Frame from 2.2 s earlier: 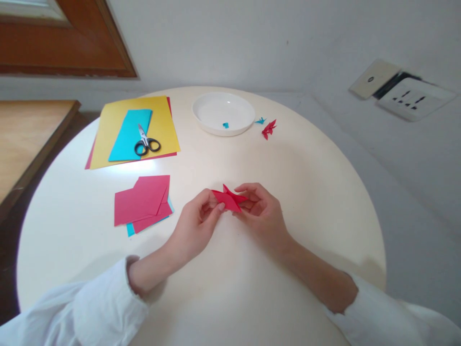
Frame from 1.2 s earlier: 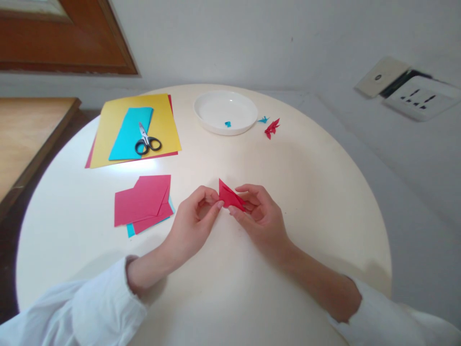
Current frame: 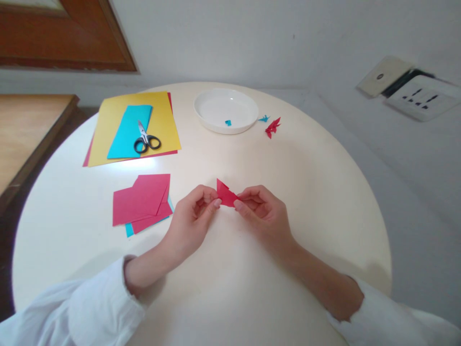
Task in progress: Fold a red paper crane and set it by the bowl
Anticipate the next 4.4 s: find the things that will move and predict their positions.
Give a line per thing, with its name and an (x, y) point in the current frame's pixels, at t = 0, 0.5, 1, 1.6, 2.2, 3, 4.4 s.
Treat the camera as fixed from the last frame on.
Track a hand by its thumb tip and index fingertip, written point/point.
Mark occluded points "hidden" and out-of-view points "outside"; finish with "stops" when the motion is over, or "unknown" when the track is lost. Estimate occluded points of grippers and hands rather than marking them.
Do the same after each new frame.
red folded origami paper: (226, 195) (227, 196) (227, 196) (227, 196) (229, 196) (233, 202) (230, 203)
left hand: (223, 199)/(219, 203) (228, 203)/(225, 204) (229, 203)/(222, 210) (231, 202)/(222, 205) (230, 200)/(223, 194) (232, 209)/(231, 212) (237, 210)/(233, 219)

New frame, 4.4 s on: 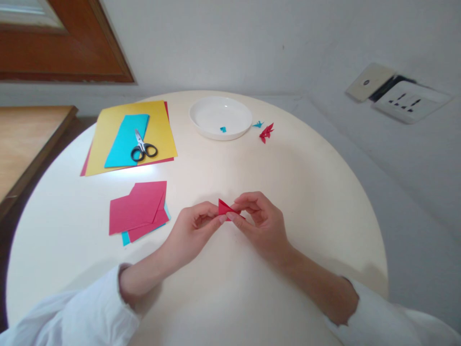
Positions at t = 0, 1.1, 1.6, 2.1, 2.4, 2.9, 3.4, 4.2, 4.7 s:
red folded origami paper: (225, 209) (230, 208) (231, 213) (227, 214) (226, 213) (224, 214) (224, 209) (222, 218) (231, 217)
left hand: (232, 216)/(228, 225) (223, 211)/(221, 217) (225, 213)/(220, 220) (225, 213)/(223, 215) (225, 215)/(223, 219) (223, 209)/(223, 217) (230, 215)/(230, 217) (225, 220)/(229, 228) (226, 214)/(230, 227)
right hand: (229, 214)/(235, 205) (231, 207)/(243, 193) (234, 203)/(237, 186) (232, 207)/(237, 196) (230, 211)/(235, 200) (229, 211)/(234, 212) (233, 207)/(235, 215) (226, 213)/(226, 217) (232, 207)/(235, 215)

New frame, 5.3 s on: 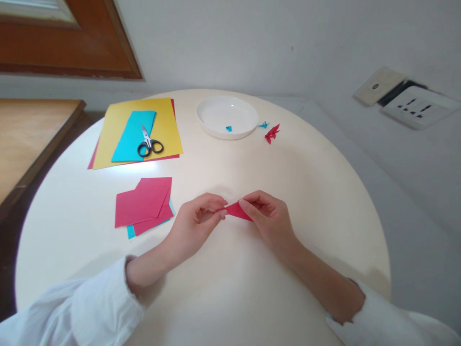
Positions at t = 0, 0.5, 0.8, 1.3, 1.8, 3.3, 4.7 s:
left hand: (231, 212)/(227, 209) (225, 201)/(221, 202) (230, 208)/(227, 202) (227, 204)/(226, 205) (224, 202)/(224, 205) (228, 204)/(225, 210) (220, 203)/(220, 208)
right hand: (237, 201)/(241, 207) (232, 212)/(230, 200) (235, 210)/(232, 202) (234, 209)/(230, 201) (235, 209)/(231, 199) (237, 211)/(234, 208) (233, 217)/(232, 207)

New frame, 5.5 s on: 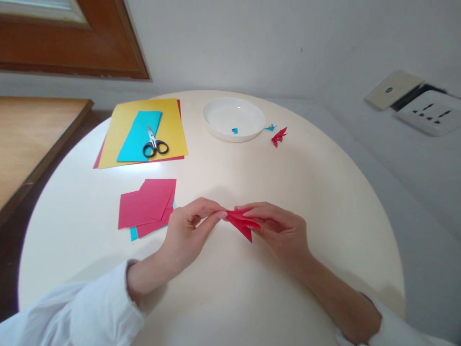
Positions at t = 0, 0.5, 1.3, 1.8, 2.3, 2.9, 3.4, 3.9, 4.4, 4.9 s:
red folded origami paper: (242, 222) (244, 220) (244, 212) (245, 210) (252, 213) stops
left hand: (223, 211)/(224, 216) (236, 218)/(229, 211) (226, 213)/(229, 211) (225, 214)/(230, 215) (234, 218)/(236, 218) (229, 215)/(231, 218) (230, 217)/(228, 213) (231, 215)/(227, 215) (232, 217)/(227, 212) (232, 215)/(225, 212)
right hand: (244, 222)/(244, 216) (249, 217)/(245, 215) (242, 216)/(238, 211) stops

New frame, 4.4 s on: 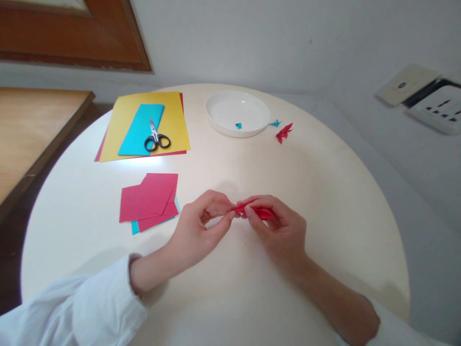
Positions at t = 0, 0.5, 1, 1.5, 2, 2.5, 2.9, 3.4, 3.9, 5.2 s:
red folded origami paper: (256, 211) (255, 211) (255, 212) (253, 212) (251, 214) (251, 215) (253, 215) (252, 214) (245, 208) (240, 207)
left hand: (235, 213)/(230, 208) (235, 211)/(228, 208) (236, 213)/(229, 211) (235, 213)/(231, 212) (238, 213)/(231, 212) (238, 215)/(231, 213) (238, 215)/(231, 215) (241, 215)/(240, 216) (239, 211)/(237, 215) (241, 213)/(239, 218)
right hand: (247, 208)/(245, 210) (246, 210)/(244, 211) (246, 210)/(243, 211) (246, 210)/(244, 211) (243, 213)/(241, 215) (243, 213)/(241, 215) (242, 211)/(242, 215) (242, 212)/(242, 216) (244, 212)/(242, 212) (239, 213)/(235, 213)

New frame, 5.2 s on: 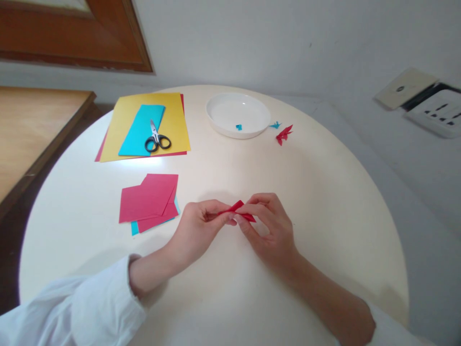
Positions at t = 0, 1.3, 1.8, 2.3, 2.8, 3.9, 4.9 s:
red folded origami paper: (240, 209) (242, 213) (238, 210) (235, 205) (227, 211) stops
left hand: (241, 214)/(239, 219) (238, 217)/(241, 227) (235, 215)/(237, 222) (234, 212)/(233, 215) (231, 214)/(236, 208) (235, 213)/(236, 212) (239, 212)/(235, 207)

